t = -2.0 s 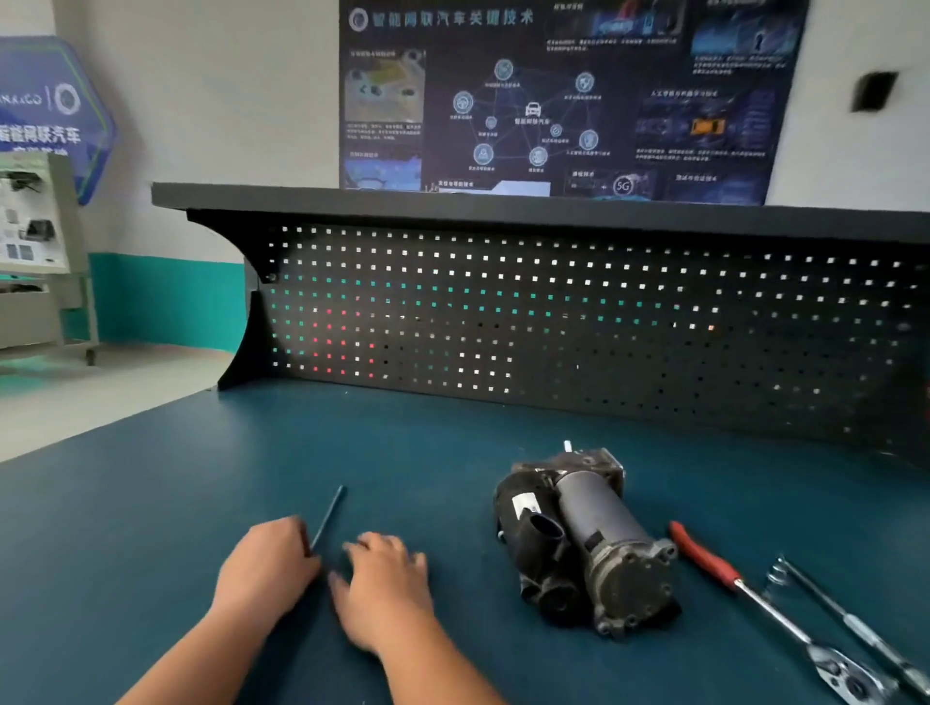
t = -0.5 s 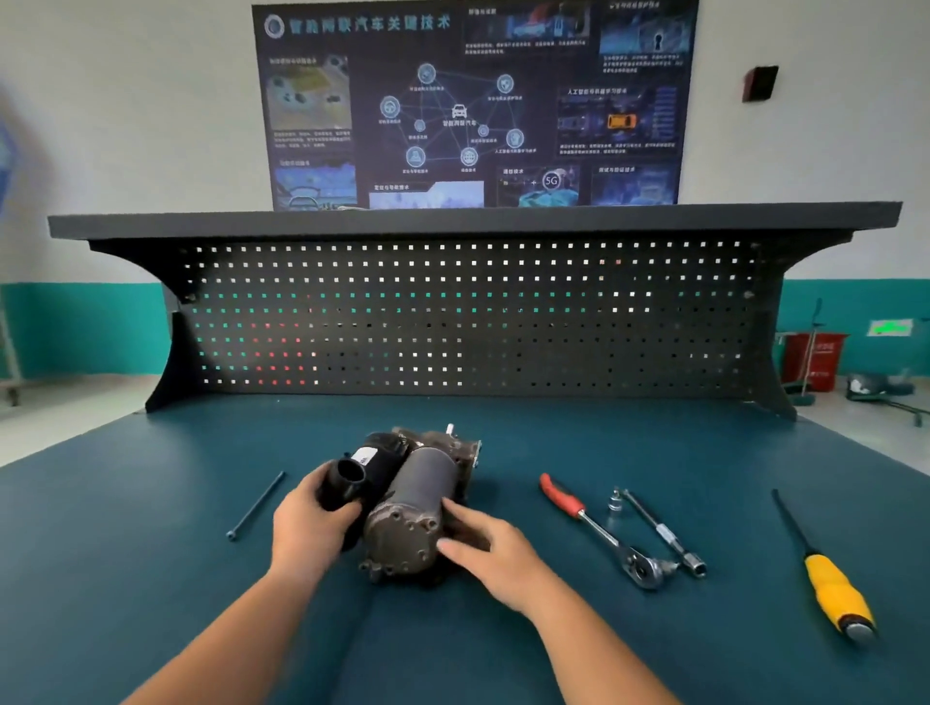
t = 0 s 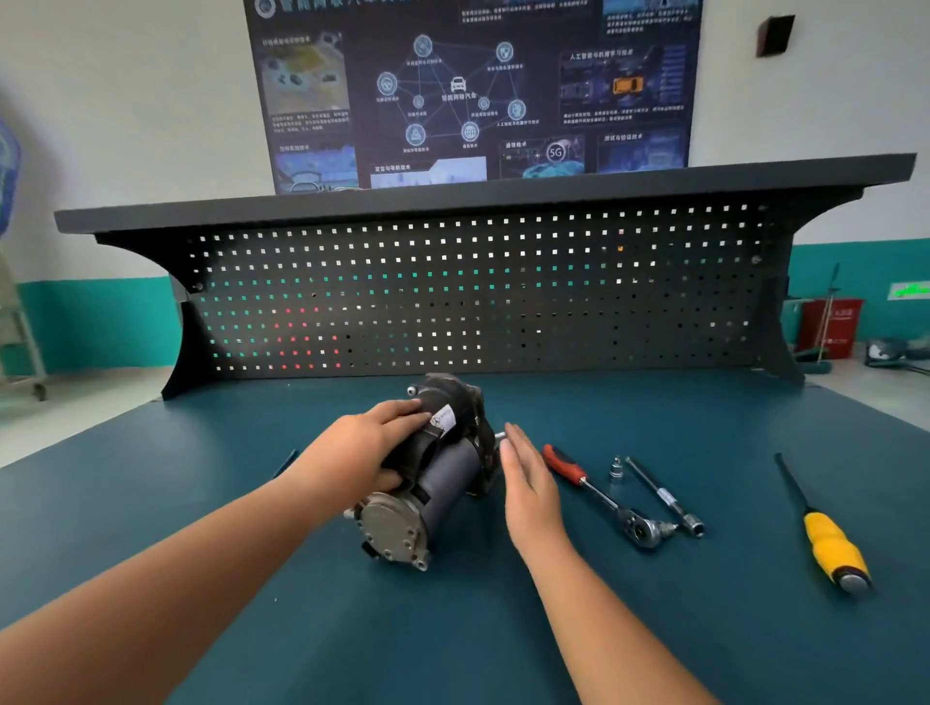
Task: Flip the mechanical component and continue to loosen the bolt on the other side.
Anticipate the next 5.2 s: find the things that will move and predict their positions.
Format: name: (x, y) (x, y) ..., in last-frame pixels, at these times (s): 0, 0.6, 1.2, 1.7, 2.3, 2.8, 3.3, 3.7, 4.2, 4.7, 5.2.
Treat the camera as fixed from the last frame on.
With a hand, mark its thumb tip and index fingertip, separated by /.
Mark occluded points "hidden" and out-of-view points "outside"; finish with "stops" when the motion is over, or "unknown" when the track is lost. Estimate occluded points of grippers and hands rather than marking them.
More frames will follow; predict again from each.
grey and black motor assembly: (426, 468) (427, 474) (500, 476) (481, 481) (443, 492) (433, 460) (456, 477) (462, 468) (453, 465) stops
red-handled ratchet wrench: (600, 496) (600, 496) hidden hidden (587, 478) (610, 411) (586, 461) (573, 474) (579, 477) (590, 495) (587, 511)
left hand: (398, 473)/(433, 409) (415, 477)/(398, 421) (523, 497)/(483, 414) (557, 522)/(532, 428) (504, 565)/(499, 501) (500, 499)/(509, 471) (470, 518)/(460, 478) (483, 517)/(475, 478) (477, 500)/(481, 483) stops
right hand: (495, 446)/(495, 425) (458, 402)/(483, 388) (449, 413)/(484, 378) (517, 427)/(526, 406) (572, 480)/(582, 473) (598, 422)/(596, 410) (599, 433)/(562, 452) (557, 435)/(558, 504) (576, 438)/(568, 493) (589, 456)/(580, 500) (589, 469)/(575, 509)

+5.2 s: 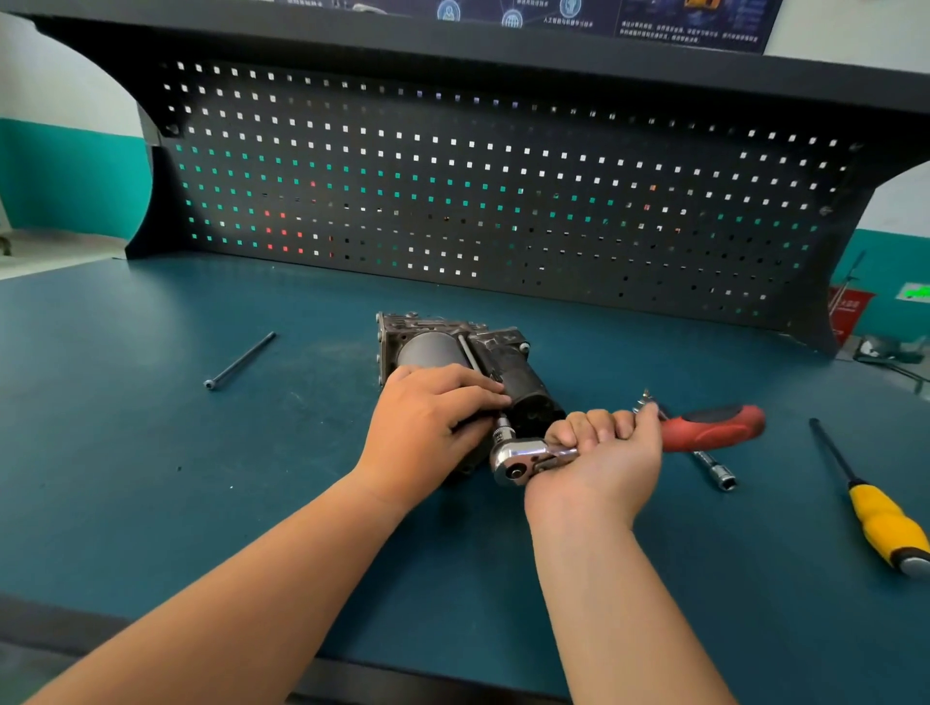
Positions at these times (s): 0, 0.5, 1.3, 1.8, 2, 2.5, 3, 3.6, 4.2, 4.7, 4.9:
grey and black motor assembly: (462, 363) (459, 363) (440, 360) (456, 361) (454, 358) (458, 358) (434, 352) (453, 355) (460, 358) (471, 329) (452, 351)
red-handled ratchet wrench: (632, 440) (633, 417) (514, 321) (622, 419) (592, 330) (630, 407) (512, 319) (611, 334) (620, 408) (430, 331) (567, 316)
left hand: (493, 410)/(504, 398) (491, 411)/(500, 397) (513, 425)/(501, 427) (516, 429)/(528, 415) (511, 423)/(523, 405) (512, 431)/(525, 416) (501, 421)/(505, 423) (502, 425)/(515, 413) (515, 424)/(523, 420) (485, 425)/(485, 413) (506, 416)/(514, 419)
right hand: (639, 394)/(621, 436) (633, 371)/(620, 415) (468, 302)/(507, 352) (623, 375)/(621, 410) (547, 296)/(570, 348) (625, 362)/(628, 396) (467, 297)/(501, 350) (627, 281)/(595, 355) (670, 360)/(621, 397) (406, 321)/(442, 367) (567, 260)/(554, 345)

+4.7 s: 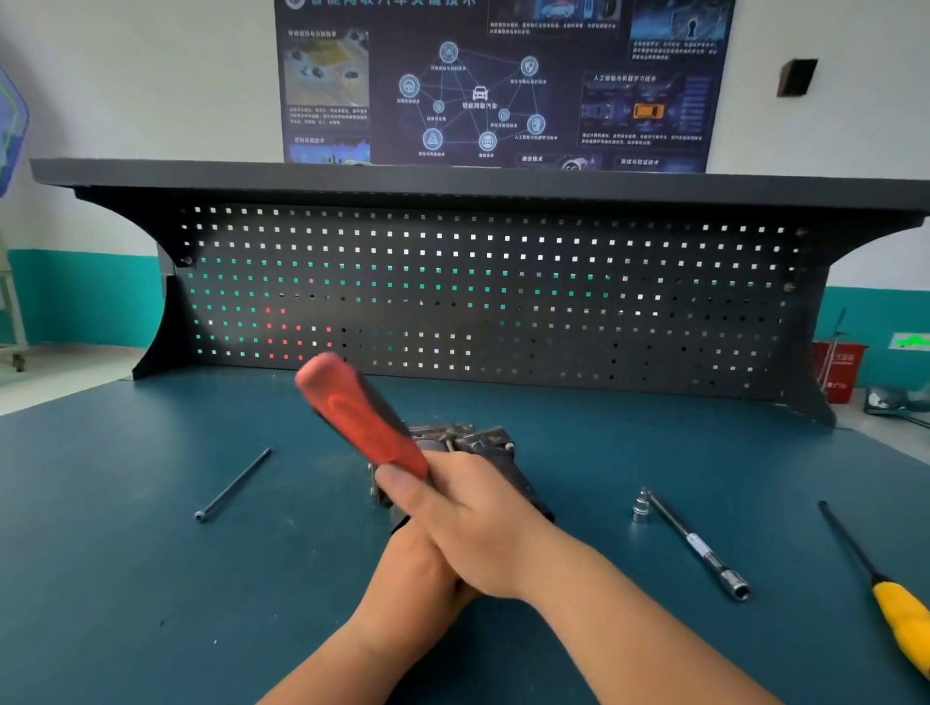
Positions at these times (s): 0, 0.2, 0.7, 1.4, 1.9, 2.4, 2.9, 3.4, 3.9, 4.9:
grey and black motor assembly: (458, 448) (440, 474) (438, 466) (445, 467) (439, 466) (443, 466) (435, 467) (439, 468) stops
red-handled ratchet wrench: (411, 472) (542, 445) (550, 443) (591, 490) (530, 434) (589, 476) (550, 438) (579, 446) (594, 493) (589, 495)
left hand: (479, 549)/(477, 537) (498, 541)/(507, 541) (494, 525)/(502, 521) (502, 532)/(509, 520) (492, 539)/(497, 533) (501, 532)/(508, 517) (496, 536)/(503, 528) (498, 530)/(504, 516) (495, 531)/(506, 521) (490, 536)/(506, 521)
right hand: (388, 467)/(426, 506) (536, 393)/(532, 474) (543, 398)/(528, 463) (627, 441)/(581, 477) (522, 420)/(492, 430) (600, 433)/(571, 450) (519, 417)/(513, 424) (542, 426)/(542, 420) (569, 461)/(573, 455) (570, 461)/(572, 463)

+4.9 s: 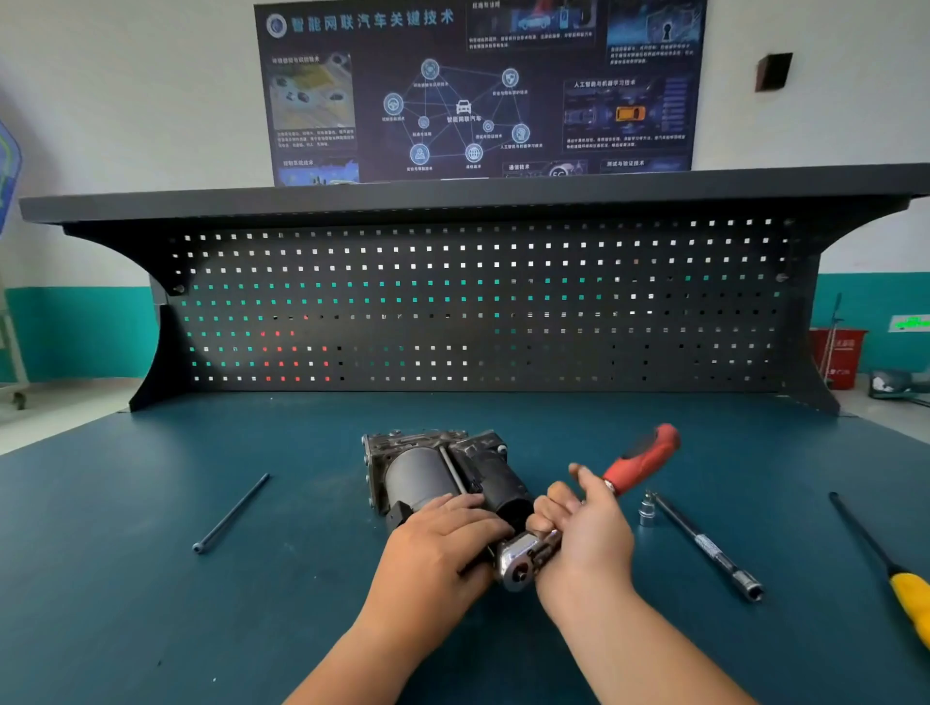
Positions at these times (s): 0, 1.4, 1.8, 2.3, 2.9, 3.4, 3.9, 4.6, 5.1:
grey and black motor assembly: (443, 480) (441, 479) (437, 481) (440, 480) (442, 483) (418, 479) (439, 476) (440, 481) (445, 482)
red-handled ratchet wrench: (591, 501) (586, 481) (570, 455) (591, 509) (589, 520) (488, 479) (584, 504) (583, 493) (590, 484)
left hand: (491, 550)/(507, 534) (492, 544)/(514, 529) (482, 547)/(507, 502) (477, 551)/(494, 461) (496, 550)/(515, 529) (501, 550)/(503, 552) (470, 534)/(490, 468) (462, 554)/(492, 509) (476, 531)/(483, 516)
right hand: (570, 467)/(571, 470) (562, 451)/(563, 456) (541, 432)/(537, 441) (581, 471)/(575, 478) (581, 476)/(576, 482) (456, 478)/(447, 479) (582, 466)/(571, 472) (579, 453)/(577, 471) (582, 449)/(581, 460)

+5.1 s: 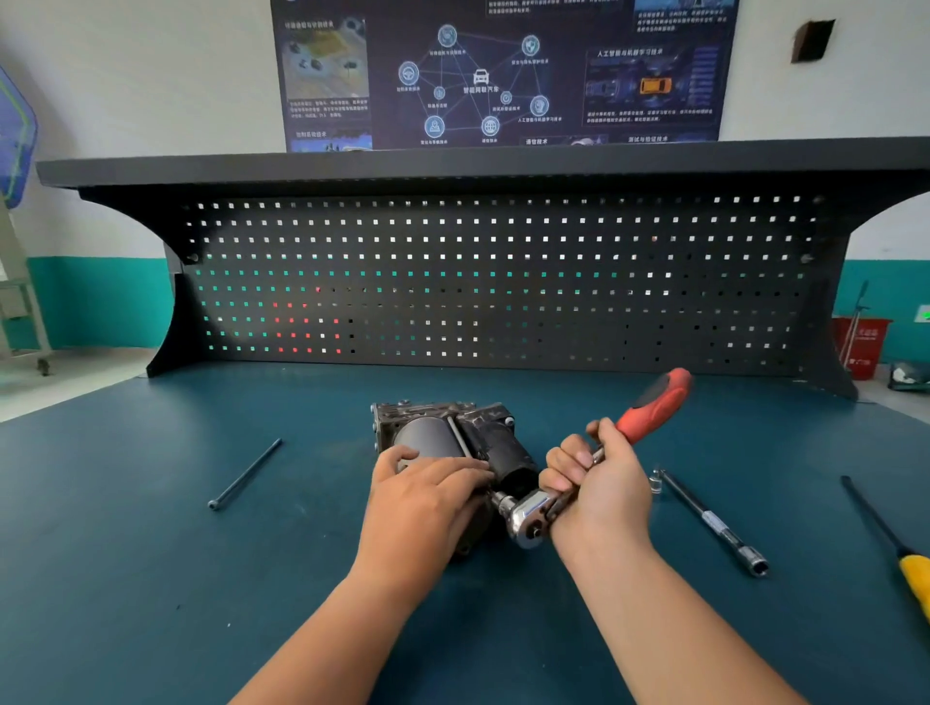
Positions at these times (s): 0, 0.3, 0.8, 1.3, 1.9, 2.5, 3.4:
grey and black motor assembly: (453, 449) (452, 448) (452, 449) (452, 449) (450, 453) (448, 451) (449, 476)
red-handled ratchet wrench: (599, 455) (597, 456) (594, 453) (593, 474) (597, 453) (585, 448) (600, 451)
right hand: (592, 421)/(590, 432) (590, 422)/(588, 430) (580, 422)/(575, 446) (590, 433)/(584, 449) (587, 416)/(580, 436) (573, 414)/(566, 439) (589, 419)/(578, 437)

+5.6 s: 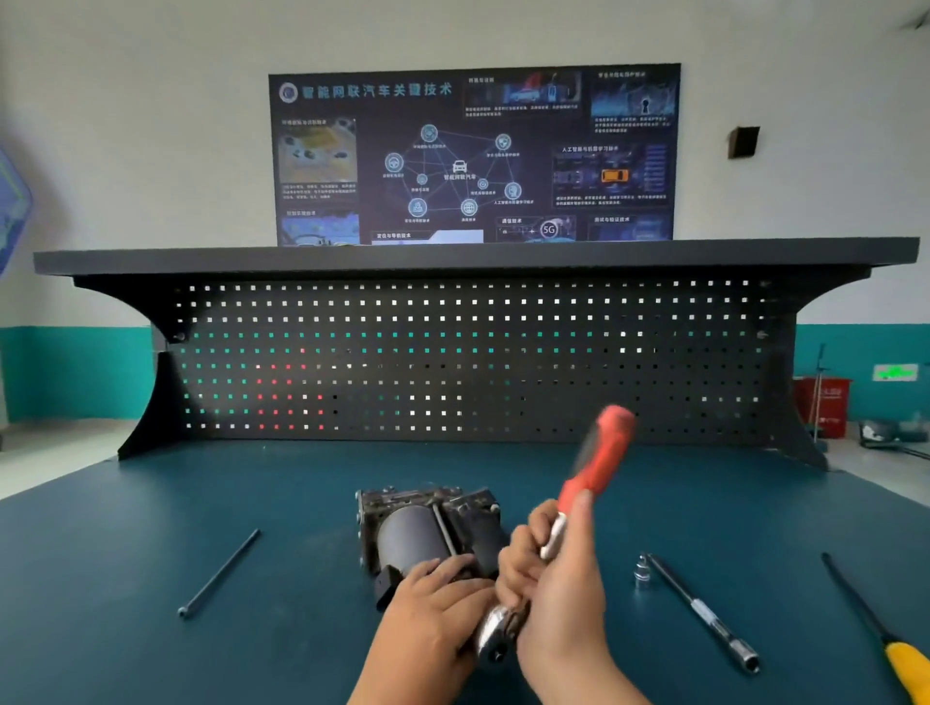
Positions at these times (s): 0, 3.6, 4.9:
red-handled ratchet wrench: (555, 535) (531, 513) (583, 562)
left hand: (477, 612)/(504, 609) (466, 613)/(476, 602) (496, 618)/(503, 585)
right hand: (584, 487)/(542, 546) (531, 486)/(510, 502) (593, 519)/(575, 543)

